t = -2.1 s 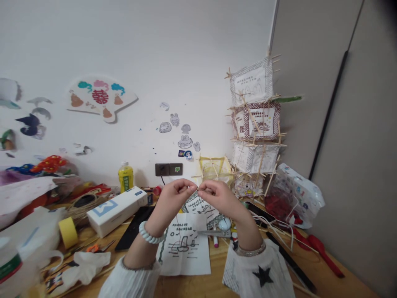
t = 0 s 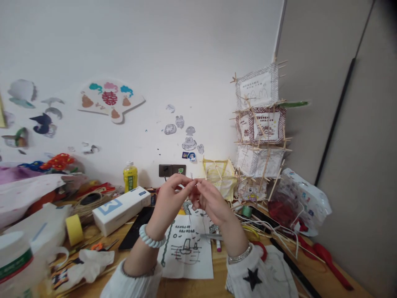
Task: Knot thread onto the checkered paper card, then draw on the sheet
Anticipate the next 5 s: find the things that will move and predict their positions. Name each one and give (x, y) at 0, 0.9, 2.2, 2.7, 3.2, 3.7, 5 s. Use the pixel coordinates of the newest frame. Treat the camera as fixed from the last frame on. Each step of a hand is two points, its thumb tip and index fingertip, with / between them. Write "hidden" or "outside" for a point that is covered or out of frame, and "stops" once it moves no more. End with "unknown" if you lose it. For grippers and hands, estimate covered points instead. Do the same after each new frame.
thin red thread: (195, 185) (200, 187) (200, 198) (195, 198) (176, 220) (178, 220) (186, 191)
left hand: (195, 182)/(195, 186) (198, 183)/(199, 188) (195, 186)/(193, 192) (198, 192)/(196, 195) (186, 200)/(186, 204) (192, 200)/(192, 205) (152, 173)/(150, 180)
right hand: (198, 184)/(193, 186) (200, 187)/(199, 190) (207, 203)/(205, 201) (194, 198)/(193, 201) (176, 225)/(181, 225) (177, 229)/(182, 228) (225, 202)/(226, 204)

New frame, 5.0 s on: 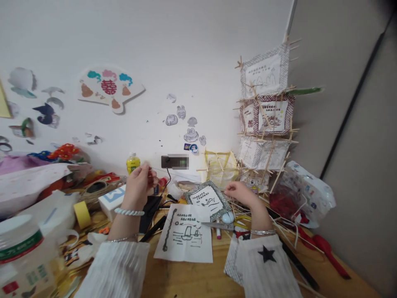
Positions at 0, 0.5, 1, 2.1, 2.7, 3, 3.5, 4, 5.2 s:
thin red thread: (187, 181) (192, 192) (201, 183) (210, 186) (207, 180) (206, 180) (206, 181) (201, 169) (205, 193)
left hand: (152, 163)/(151, 170) (188, 171)/(191, 178) (197, 191)/(200, 186) (213, 189)/(212, 189) (207, 186)/(206, 184) (207, 181)/(206, 188) (207, 184)/(205, 193) (164, 164)/(165, 167) (210, 196)/(210, 207)
right hand: (226, 193)/(227, 195) (197, 193)/(191, 204) (214, 173)/(210, 171) (214, 170)/(206, 176) (209, 171)/(200, 172) (208, 172)/(201, 172) (205, 176)/(200, 175) (238, 167)/(236, 162) (205, 181)/(197, 168)

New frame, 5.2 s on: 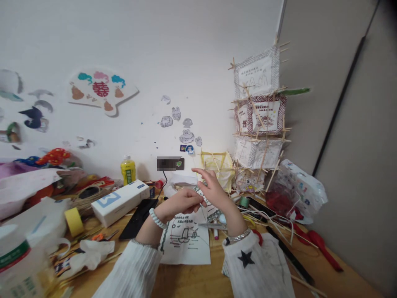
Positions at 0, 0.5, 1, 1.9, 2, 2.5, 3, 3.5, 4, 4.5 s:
thin red thread: (201, 195) (193, 188) (193, 192) (196, 181) (195, 181) (194, 174) (185, 185) (181, 197) (185, 182) (194, 191)
left hand: (206, 198)/(206, 209) (192, 181)/(195, 187) (190, 177)/(193, 183) (190, 175)/(196, 179) (190, 175)/(196, 179) (169, 168)/(176, 172) (168, 167)/(172, 173) (157, 166)/(160, 172) (160, 180)/(159, 189) (177, 209)/(170, 214)
right hand: (200, 182)/(192, 170) (199, 189)/(194, 181) (194, 192)/(194, 195) (196, 178)/(194, 183) (197, 177)/(195, 182) (212, 170)/(212, 172) (202, 201)/(200, 195) (204, 221)/(205, 221) (211, 183)/(208, 187) (220, 170)/(216, 171)

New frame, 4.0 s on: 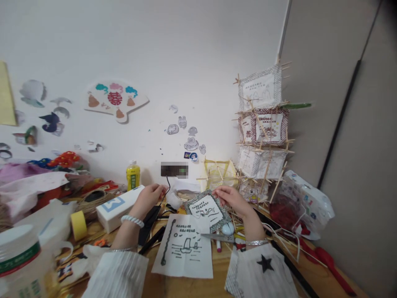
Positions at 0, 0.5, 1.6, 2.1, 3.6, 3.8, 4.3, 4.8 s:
thin red thread: (189, 190) (198, 199) (221, 200) (204, 198) (196, 196) (197, 195) (199, 194) (192, 195)
left hand: (165, 186)/(164, 195) (180, 217)/(173, 222) (213, 219)/(207, 221) (205, 202)/(200, 207) (199, 190)/(194, 193) (200, 189)/(196, 196) (198, 193)/(198, 194) (189, 186)/(192, 189)
right hand: (215, 191)/(213, 195) (224, 178)/(221, 180) (235, 183)/(231, 183) (211, 195)/(205, 188) (196, 196)/(199, 200) (199, 193)/(199, 197) (202, 191)/(203, 195) (194, 199)/(195, 204)

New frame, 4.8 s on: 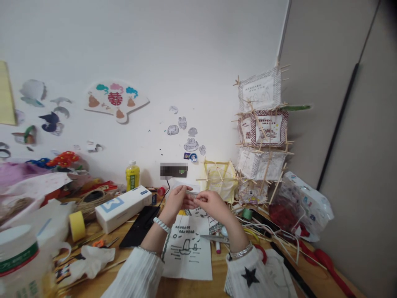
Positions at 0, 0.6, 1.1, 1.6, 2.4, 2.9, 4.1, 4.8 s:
thin red thread: (192, 196) (187, 203) (183, 207) (186, 197) (200, 195) (201, 197) (213, 206) (201, 199)
left hand: (188, 186)/(192, 189) (181, 187)/(186, 189) (179, 189)/(179, 195) (174, 185)/(173, 190) (142, 194)/(144, 201) (134, 198)/(133, 196) (218, 205)/(214, 216) (193, 184)/(193, 188)
right hand: (194, 200)/(194, 205) (192, 207)/(192, 214) (189, 216)/(189, 223) (199, 204)/(197, 209) (262, 192)/(256, 192) (285, 197)/(284, 188) (206, 185)/(197, 179) (209, 211)/(201, 197)

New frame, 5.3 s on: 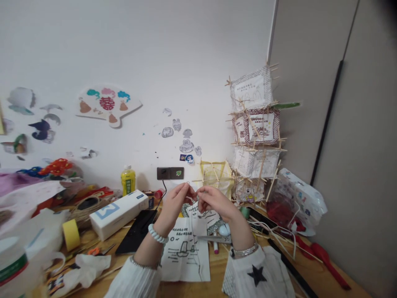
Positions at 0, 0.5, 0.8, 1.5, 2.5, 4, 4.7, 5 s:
thin red thread: (193, 207) (193, 210) (193, 212) (191, 196) (205, 183) (201, 182) (197, 184) (178, 201)
left hand: (192, 184)/(193, 194) (189, 184)/(192, 193) (189, 183)/(192, 191) (165, 176)/(169, 180) (179, 187)/(167, 198) (170, 187)/(154, 195) (168, 187)/(149, 198) (174, 180)/(159, 198)
right hand: (196, 192)/(198, 196) (194, 199)/(197, 203) (196, 201)/(202, 207) (213, 212)/(206, 197) (237, 172)/(234, 185) (239, 170)/(243, 185) (232, 175)/(229, 188) (178, 210)/(174, 206)

